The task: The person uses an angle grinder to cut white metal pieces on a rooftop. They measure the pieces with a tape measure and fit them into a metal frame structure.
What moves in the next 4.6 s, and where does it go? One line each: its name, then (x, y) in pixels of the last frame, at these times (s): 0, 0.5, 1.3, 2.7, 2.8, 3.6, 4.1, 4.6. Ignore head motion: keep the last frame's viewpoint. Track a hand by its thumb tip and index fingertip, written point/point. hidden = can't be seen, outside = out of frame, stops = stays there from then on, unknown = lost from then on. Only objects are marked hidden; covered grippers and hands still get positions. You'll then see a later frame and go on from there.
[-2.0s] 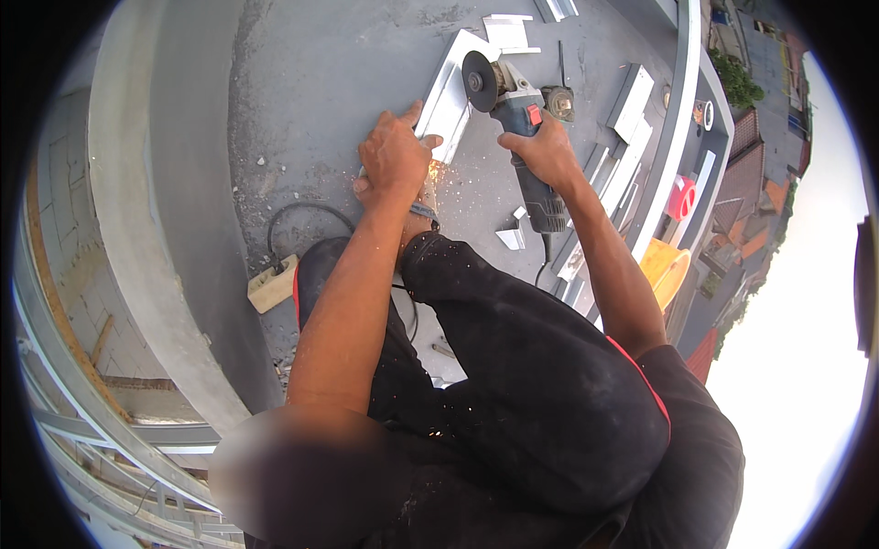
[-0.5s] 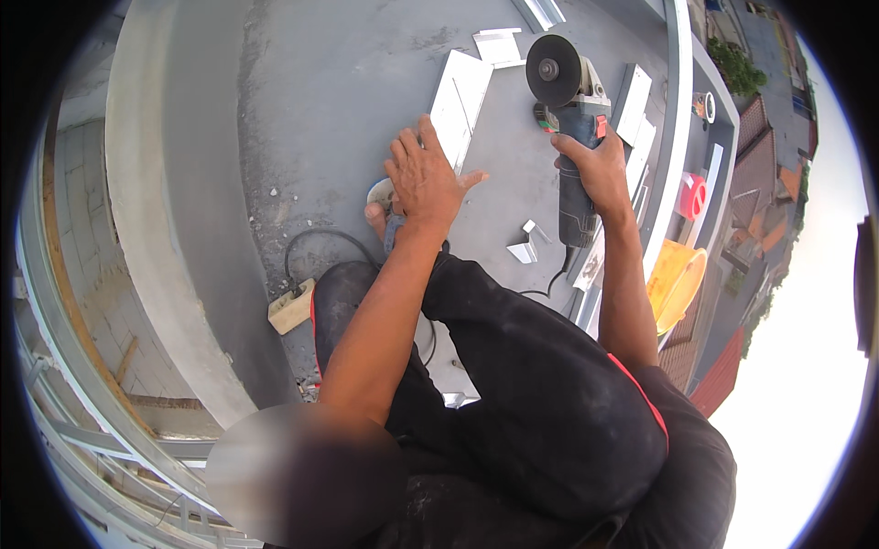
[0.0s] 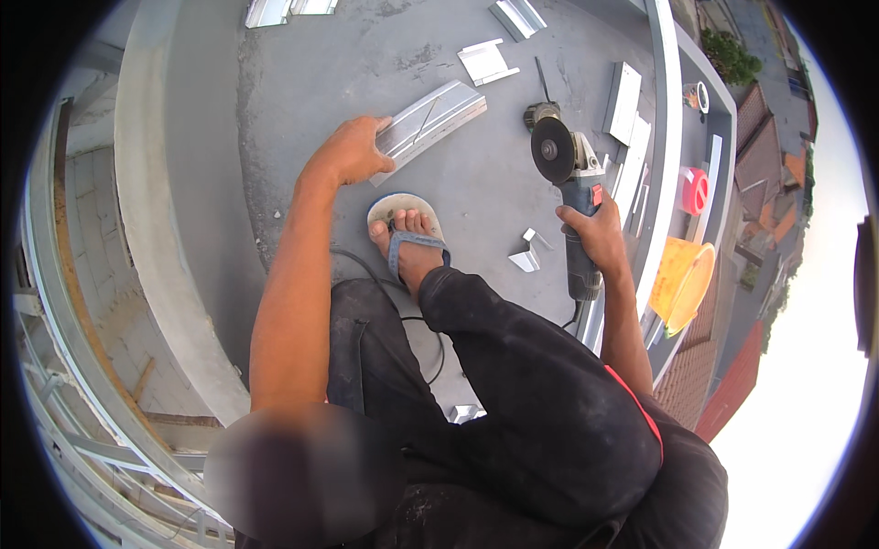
angle grinder: (578, 196) (556, 201) (560, 172) (529, 188) (527, 187) (516, 180) (519, 175) (519, 173)
white metal channel: (424, 128) (425, 126) (439, 123) (426, 138) (424, 134) (437, 165) stops
left hand: (384, 162)/(382, 119) (395, 166)/(386, 118) (432, 135)/(403, 133) (416, 162)/(405, 110) (416, 165)/(405, 112) (417, 196)/(406, 167) stops
right hand: (561, 210)/(574, 197) (541, 217)/(557, 203) (541, 187)/(556, 176) (512, 207)/(529, 188) (511, 206)/(528, 188) (505, 202)/(524, 188) (507, 196)/(526, 184) (505, 194)/(527, 183)

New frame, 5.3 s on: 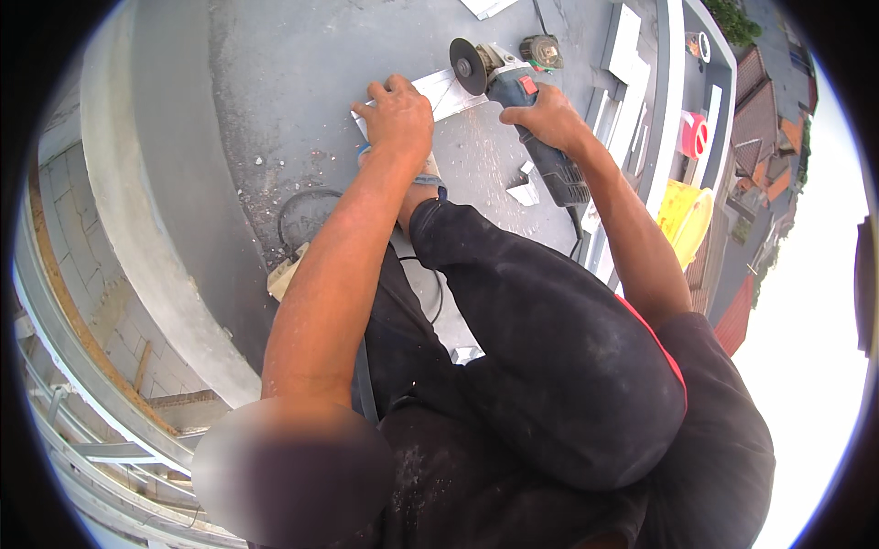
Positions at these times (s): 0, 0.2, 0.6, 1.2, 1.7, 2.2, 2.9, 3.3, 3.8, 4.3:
angle grinder: (516, 99) (525, 98) (564, 134) (531, 144) (522, 145) (523, 137) (523, 135) (522, 131) (523, 128) (523, 121)
left hand: (411, 128)/(401, 103) (413, 127)/(397, 92) (412, 117)/(405, 93) (402, 123)/(390, 108) (403, 122)/(390, 104) (403, 121)/(394, 104) (404, 118)/(392, 103) (404, 119)/(394, 104) (405, 117)/(393, 103) (396, 117)/(394, 103)
right hand: (505, 118)/(525, 113) (513, 118)/(528, 113) (545, 156)/(557, 141) (518, 167)/(537, 153) (510, 165)/(530, 153) (511, 159)/(532, 146) (513, 157)/(534, 143) (511, 154)/(532, 140) (511, 151)/(531, 138) (510, 144)/(527, 133)

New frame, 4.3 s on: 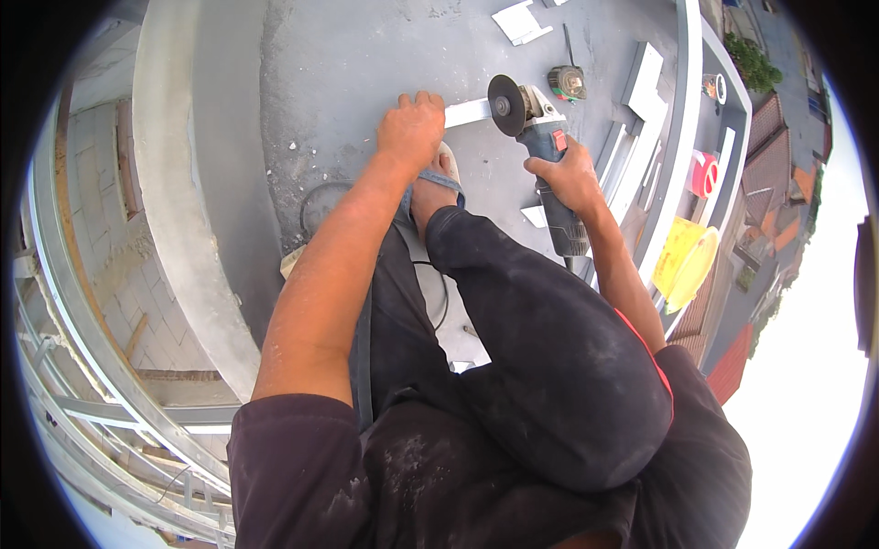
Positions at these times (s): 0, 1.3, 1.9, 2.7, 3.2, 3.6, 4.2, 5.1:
angle grinder: (544, 144) (578, 152) (562, 155) (526, 138) (523, 137) (526, 142) (523, 137) (523, 131)
white metal channel: (461, 114) (438, 81) (439, 71) (445, 92) stops
left hand: (426, 127)/(426, 113) (421, 115)/(403, 64) (418, 100)/(401, 79) (420, 100)/(418, 92) (421, 98)/(420, 90) stops
right hand: (529, 164)/(546, 156) (562, 168)/(575, 160) (548, 172)/(562, 162) (518, 159)/(538, 143) (513, 158)/(537, 144) (514, 162)/(536, 146) (512, 157)/(531, 139) (512, 151)/(531, 135)

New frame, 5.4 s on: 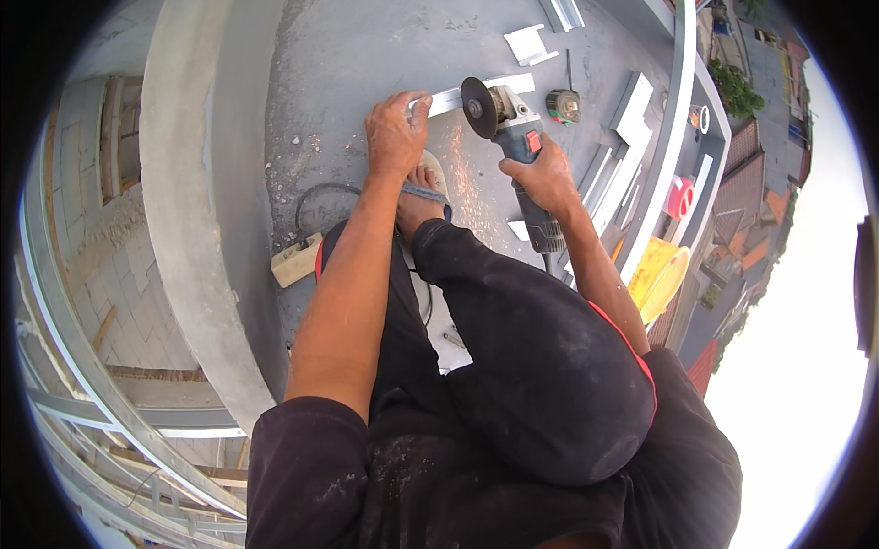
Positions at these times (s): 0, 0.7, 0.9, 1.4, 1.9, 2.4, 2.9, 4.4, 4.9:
angle grinder: (519, 147) (555, 142) (554, 147) (498, 93) (494, 86) (582, 111) (555, 154) (507, 180) (511, 178)
white metal channel: (446, 100) (442, 85) (436, 72) (419, 77) (418, 76) (395, 85) (367, 109) stops
pointed metal channel piece: hidden hidden hidden hidden hidden (485, 52) (485, 52) (480, 48) (438, 17)
left hand: (427, 100)/(424, 96) (413, 75)/(392, 74) (419, 86)/(385, 46) (398, 104)/(389, 60) (400, 104)/(389, 61) (370, 124)/(349, 76) (531, 220)/(502, 190) (434, 45)/(433, 30) (432, 19)/outside
right hand: (507, 163)/(526, 151) (534, 158)/(549, 146) (536, 159)/(552, 150) (485, 110)/(507, 102) (481, 102)/(507, 93) (565, 117)/(569, 121) (589, 153)/(543, 149) (496, 197)/(520, 180) (495, 199)/(520, 188)

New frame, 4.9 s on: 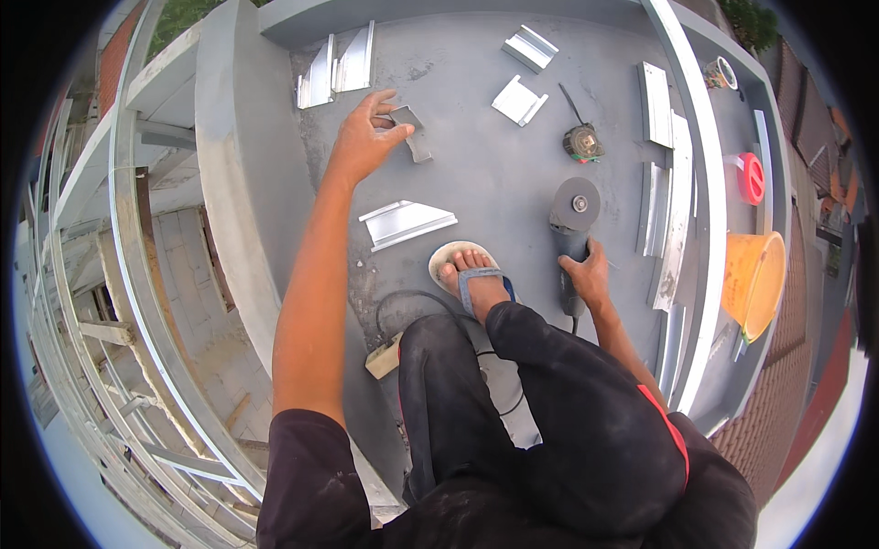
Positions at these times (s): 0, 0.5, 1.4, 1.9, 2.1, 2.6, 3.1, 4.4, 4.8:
angle grinder: (573, 235) (576, 234) (584, 226) (584, 216) (591, 209) (594, 211) (599, 195) hidden hidden
pointed metal channel piece: (411, 133) (420, 138) (401, 130) (187, 385) (197, 389) (206, 394) (214, 413) (326, 509) (321, 529)
left hand: (416, 131)/(400, 96) (435, 167)/(404, 131) (416, 164)/(394, 155) (216, 379)/(214, 389) (223, 379)/(225, 395) (230, 375)/(232, 393) (235, 392)/(237, 405) (339, 481)/(338, 489) (331, 505)/(332, 511)
right hand: (561, 261)/(586, 240) (564, 260)/(592, 237) (571, 253)/(594, 233) (570, 243)/(595, 225) (578, 240)/(601, 224) (580, 239)/(605, 222) (585, 226)/(608, 210) (264, 366)/(230, 352) (318, 424)/(296, 404)

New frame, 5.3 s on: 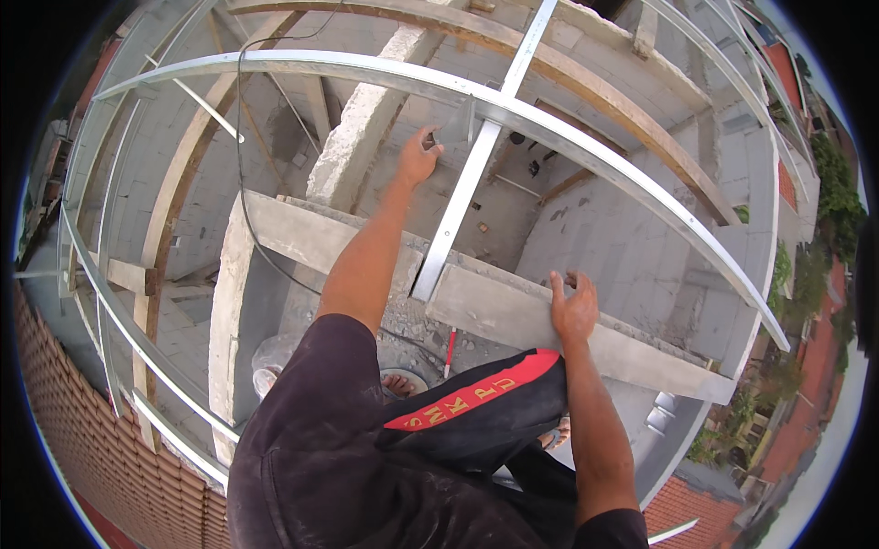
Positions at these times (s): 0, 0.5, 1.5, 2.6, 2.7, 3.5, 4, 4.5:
pointed metal channel piece: (455, 126) (475, 133) (464, 137) (475, 173) (472, 172) (456, 183) (450, 184) (436, 179)
left hand: (440, 146)/(438, 125) (453, 141)/(453, 122) (442, 147)/(438, 135) (478, 157)/(478, 153) (476, 151)/(471, 152) (452, 196)/(462, 184) (457, 217)/(456, 181) (459, 200)/(442, 178)

